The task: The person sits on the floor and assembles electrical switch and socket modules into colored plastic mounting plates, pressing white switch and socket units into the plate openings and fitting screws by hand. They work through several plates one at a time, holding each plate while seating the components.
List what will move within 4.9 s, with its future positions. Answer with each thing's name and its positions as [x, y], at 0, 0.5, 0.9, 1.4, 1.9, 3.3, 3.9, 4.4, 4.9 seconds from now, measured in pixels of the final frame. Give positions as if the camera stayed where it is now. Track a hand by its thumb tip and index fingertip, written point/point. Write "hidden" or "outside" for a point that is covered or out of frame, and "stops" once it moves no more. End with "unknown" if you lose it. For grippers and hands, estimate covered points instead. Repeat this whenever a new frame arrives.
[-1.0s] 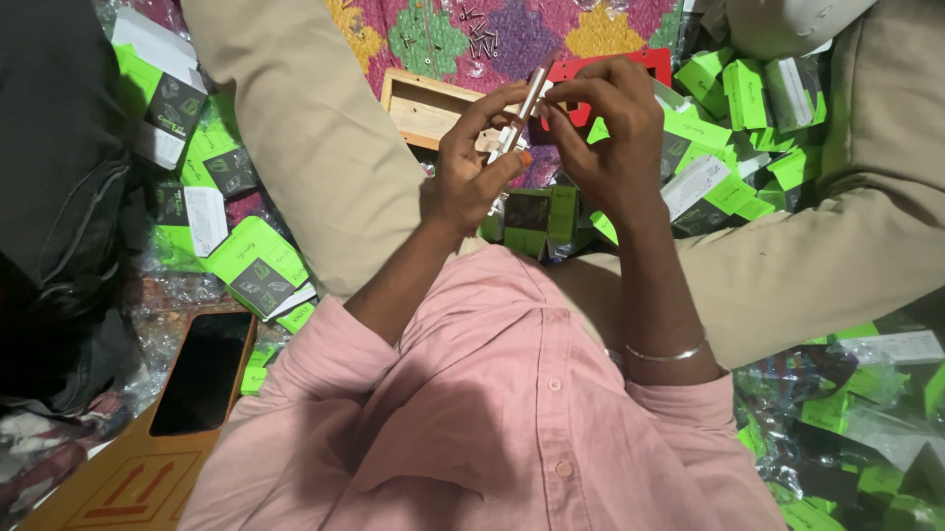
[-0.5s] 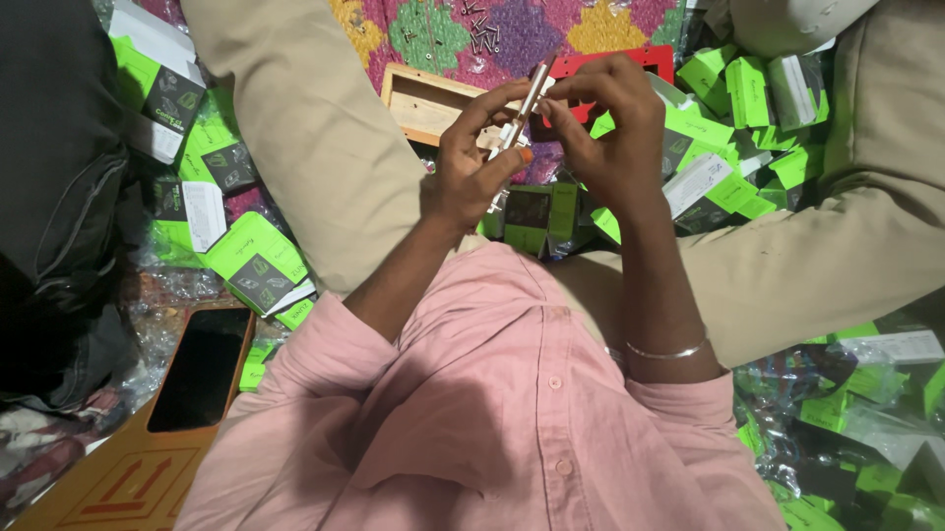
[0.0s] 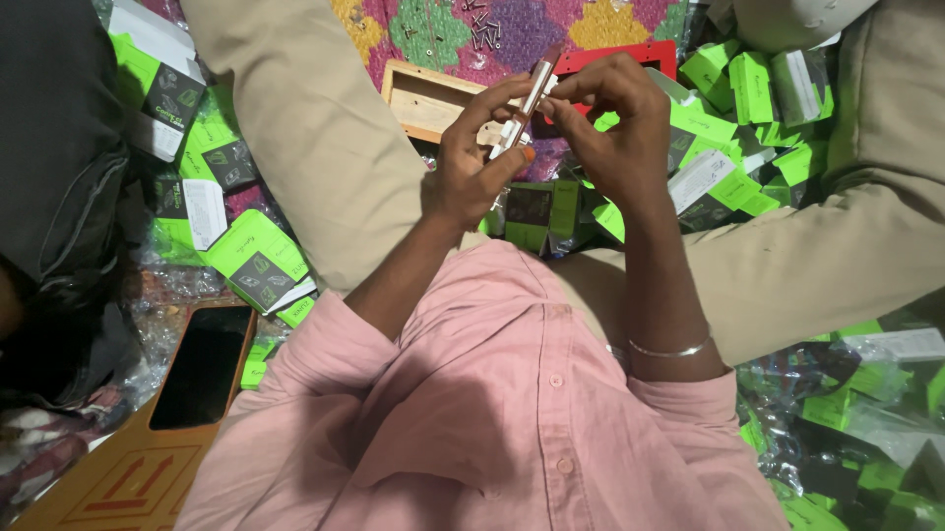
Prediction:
orange mounting plate with white switch and socket modules: [515, 131] [514, 132] [516, 132] [517, 132] [516, 133] [513, 132] [512, 134] [512, 132] [520, 150]
left hand: [522, 158]/[530, 92] [525, 153]/[528, 87] [525, 161]/[532, 91] [528, 154]/[527, 86] [528, 154]/[529, 89] [526, 149]/[527, 82] [523, 151]/[529, 85] [513, 145]/[517, 83] [505, 139]/[535, 100]
right hand: [545, 103]/[560, 93] [549, 95]/[564, 76] [551, 89]/[572, 46] [567, 80]/[568, 44] [567, 86]/[570, 48] [549, 98]/[560, 85] [546, 95]/[561, 80] [574, 89]/[584, 81] [585, 89]/[596, 74]

